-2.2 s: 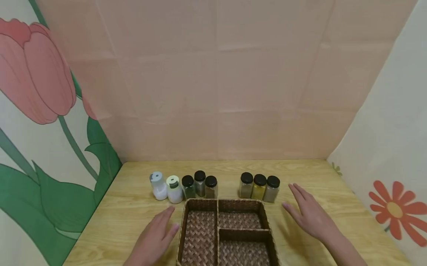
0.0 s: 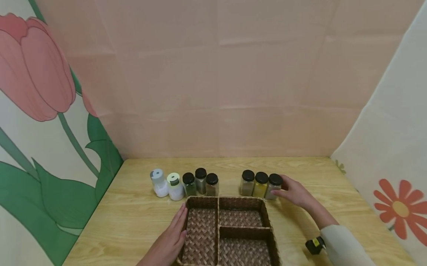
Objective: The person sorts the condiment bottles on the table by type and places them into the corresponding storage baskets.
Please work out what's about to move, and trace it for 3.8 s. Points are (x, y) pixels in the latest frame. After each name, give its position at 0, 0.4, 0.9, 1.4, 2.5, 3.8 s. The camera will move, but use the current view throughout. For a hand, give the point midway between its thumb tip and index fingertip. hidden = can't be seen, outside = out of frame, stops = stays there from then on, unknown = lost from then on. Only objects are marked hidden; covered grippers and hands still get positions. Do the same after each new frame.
black-lidded jar of grey spice: (274, 187) (273, 187) (275, 186) (279, 182) (275, 181) (248, 192)
right hand: (283, 184) (283, 184) (285, 183) (289, 179) (283, 178) (256, 188)

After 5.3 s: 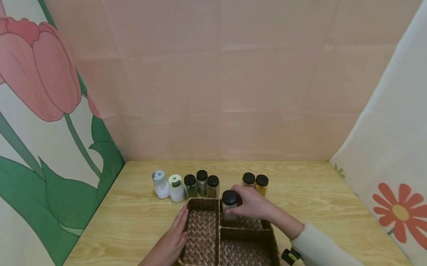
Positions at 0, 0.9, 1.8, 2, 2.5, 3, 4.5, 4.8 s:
black-lidded jar of grey spice: (230, 205) (228, 211) stops
right hand: (238, 205) (236, 212) (236, 214) (235, 214) (234, 214) (234, 207) (268, 185) (273, 183)

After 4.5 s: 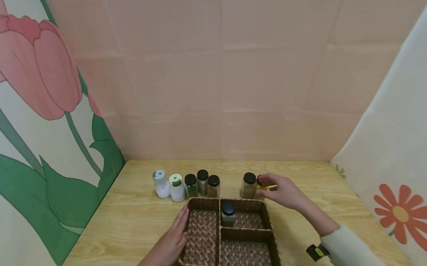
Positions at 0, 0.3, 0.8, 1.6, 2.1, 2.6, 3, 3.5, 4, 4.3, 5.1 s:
right hand: (269, 185) (274, 183) (281, 180) (279, 179) (277, 181) (273, 184) (271, 185) (270, 187) (270, 187) (272, 185) (275, 180)

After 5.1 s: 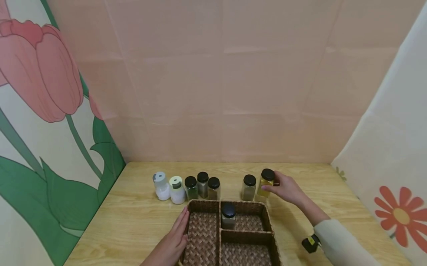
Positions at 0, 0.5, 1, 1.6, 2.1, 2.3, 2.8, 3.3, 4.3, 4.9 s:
black-lidded jar of yellow spice: (266, 183) (267, 181) (267, 180) (262, 182) (256, 185) (254, 188) (251, 192) (249, 197) (247, 205) (245, 207)
right hand: (275, 181) (275, 179) (275, 179) (270, 181) (264, 185) (262, 187) (258, 193) (257, 197) (253, 205) (252, 207)

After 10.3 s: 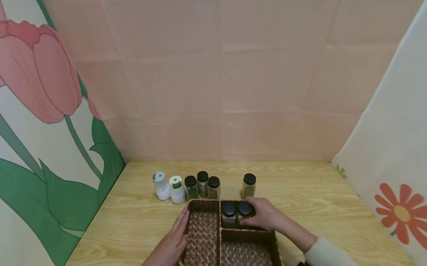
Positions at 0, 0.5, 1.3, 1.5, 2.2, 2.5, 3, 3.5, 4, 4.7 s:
right hand: (251, 214) (254, 207) (267, 189) (268, 188) (269, 185) (269, 185) (267, 182) (264, 183) (261, 183) (259, 184)

